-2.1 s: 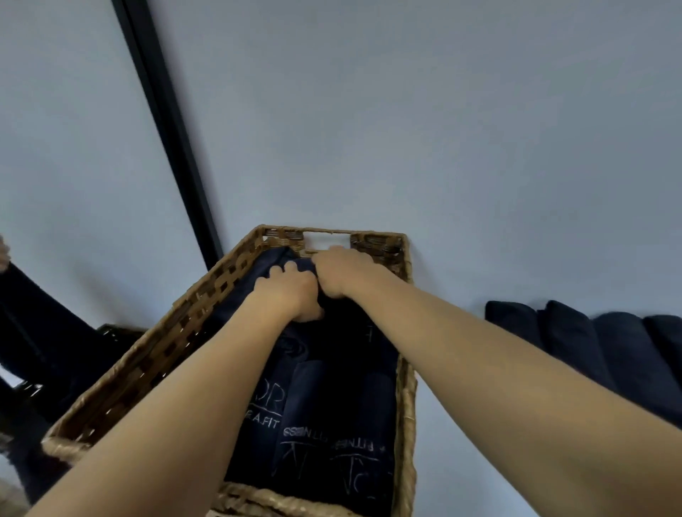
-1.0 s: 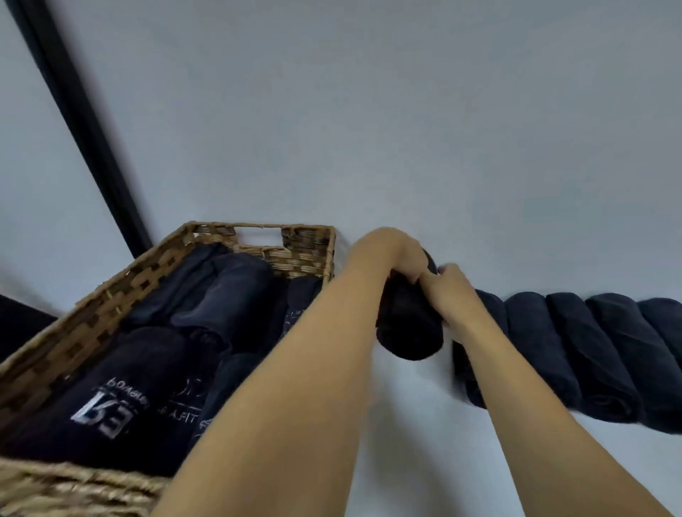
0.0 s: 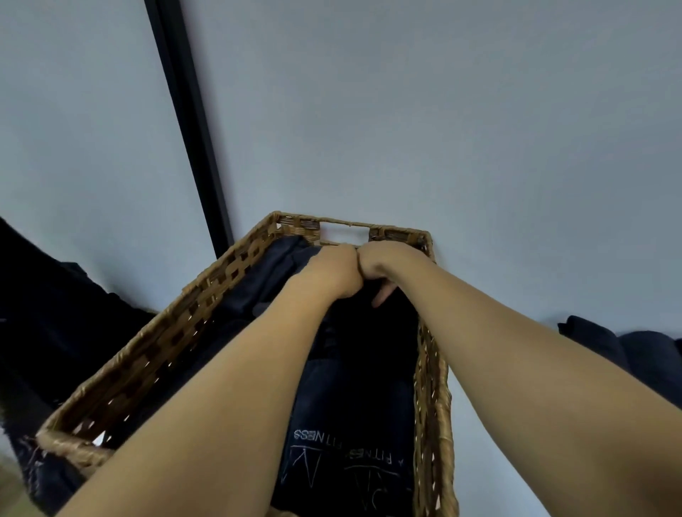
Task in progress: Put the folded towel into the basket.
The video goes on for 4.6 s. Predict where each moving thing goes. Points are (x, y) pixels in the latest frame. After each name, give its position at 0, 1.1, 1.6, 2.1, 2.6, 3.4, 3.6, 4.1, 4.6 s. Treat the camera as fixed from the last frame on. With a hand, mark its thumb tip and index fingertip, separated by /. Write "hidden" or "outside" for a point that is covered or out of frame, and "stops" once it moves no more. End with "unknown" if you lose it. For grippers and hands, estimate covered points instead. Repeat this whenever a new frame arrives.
rolled navy towel: (591, 339) (591, 396) (569, 380) (395, 252) (397, 297) (402, 317) (402, 319) (402, 297) (402, 297)
rolled navy towel: (652, 359) (652, 359) (652, 359) (652, 359) (652, 359) (652, 359) (652, 359) (652, 359) (662, 411)
left hand: (349, 274)/(347, 268) (550, 304)/(528, 299) (596, 349)/(588, 364) (416, 198)/(408, 224) (382, 262)/(400, 272) (376, 326)/(373, 328) (377, 330)/(371, 316) (566, 284)/(549, 284) (646, 384)/(641, 401)
right hand: (362, 281)/(362, 272) (576, 319)/(591, 310) (590, 346)/(607, 346) (405, 201)/(430, 195) (405, 244)/(402, 238) (382, 266)/(387, 263) (385, 272)/(382, 270) (604, 289)/(604, 274) (651, 370)/(677, 357)

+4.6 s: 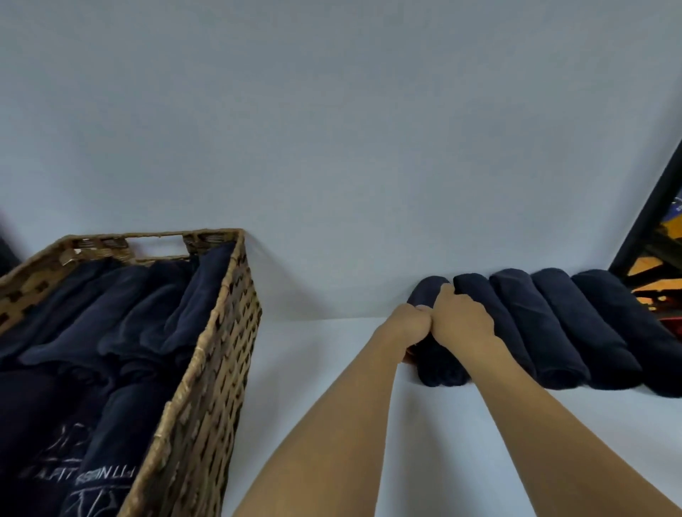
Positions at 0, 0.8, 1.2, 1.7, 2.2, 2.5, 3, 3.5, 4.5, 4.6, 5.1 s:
rolled navy towel: (434, 339) (112, 244) (101, 304) (110, 306) (53, 298) stops
rolled navy towel: (496, 318) (496, 318) (496, 318) (496, 318) (496, 318) (483, 338) (421, 285) (110, 254) (101, 304) (116, 298) (116, 298)
left hand: (426, 320)/(430, 335) (75, 196)/(98, 204) (60, 263)/(84, 270) (76, 245)/(77, 234) (421, 268)/(414, 271) (478, 328)/(478, 332) (420, 243)/(417, 257) (121, 194)/(122, 214) (90, 274)/(107, 261) (86, 254)/(101, 242) (458, 282)/(450, 283)
right hand: (433, 307)/(452, 291) (75, 195)/(124, 199) (76, 265)/(94, 260) (102, 226)/(144, 214) (442, 257)/(453, 246) (492, 308)/(492, 309) (430, 242)/(435, 260) (121, 195)/(162, 179) (105, 252)/(136, 244) (126, 226)/(152, 210) (470, 252)/(478, 238)

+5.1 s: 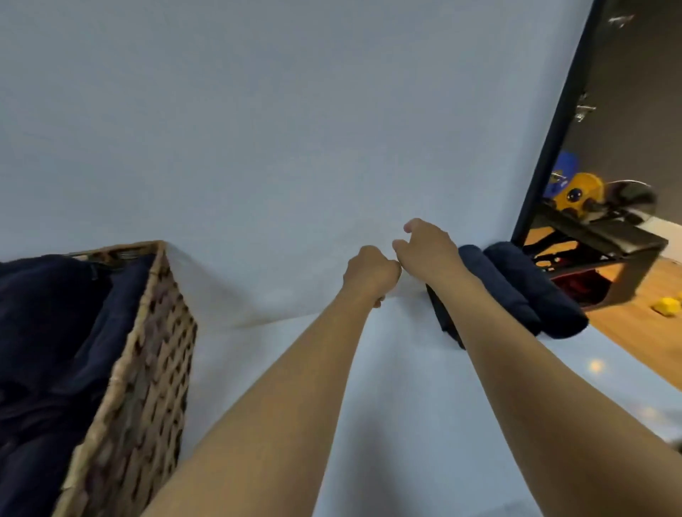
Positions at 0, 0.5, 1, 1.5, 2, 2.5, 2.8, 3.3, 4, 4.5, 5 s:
rolled navy towel: (443, 314) (452, 301) (343, 257) (82, 269) (112, 309) (95, 279) stops
rolled navy towel: (499, 288) (499, 288) (499, 288) (499, 288) (499, 288) (499, 288) (499, 288) (484, 304) (34, 316) outside (53, 456)
left hand: (392, 268)/(387, 270) (450, 297)/(448, 305) (337, 212)/(329, 236) (39, 240)/(44, 246) (65, 267)/(69, 260) (268, 221)/(272, 223) (436, 262)/(433, 265) (483, 270)/(484, 280) outside/(37, 233) outside/(3, 388) (30, 455)/(74, 441)
right hand: (400, 239)/(407, 226) (449, 275)/(455, 281) (331, 222)/(350, 223) (45, 226)/(71, 203) (93, 265)/(114, 262) (286, 206)/(291, 199) (449, 240)/(452, 234) (487, 269)/(494, 275) outside/(81, 156) outside/(10, 334) (35, 424)/(43, 420)

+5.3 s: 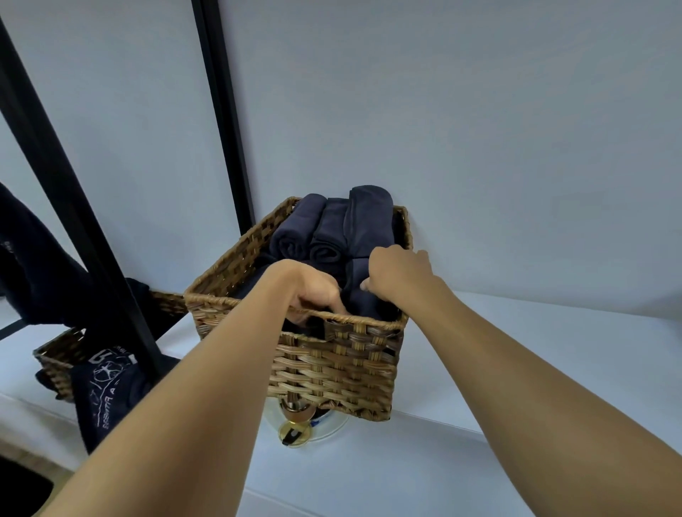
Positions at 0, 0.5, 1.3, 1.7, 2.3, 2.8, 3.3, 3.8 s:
rolled navy towel: outside outside outside (637, 275) (310, 253) (312, 276) (316, 288) (321, 295)
left hand: (348, 329)/(342, 330) (494, 236)/(484, 230) outside (640, 231)/(619, 251) (315, 209)/(319, 222) (321, 255)/(310, 260) (305, 283)/(307, 297) (316, 280)/(305, 284)
right hand: (368, 274)/(377, 273) (510, 223)/(506, 212) outside (642, 244)/(644, 243) (306, 229)/(338, 187) (315, 275)/(332, 246) (320, 262)/(336, 266) (312, 263)/(313, 254)

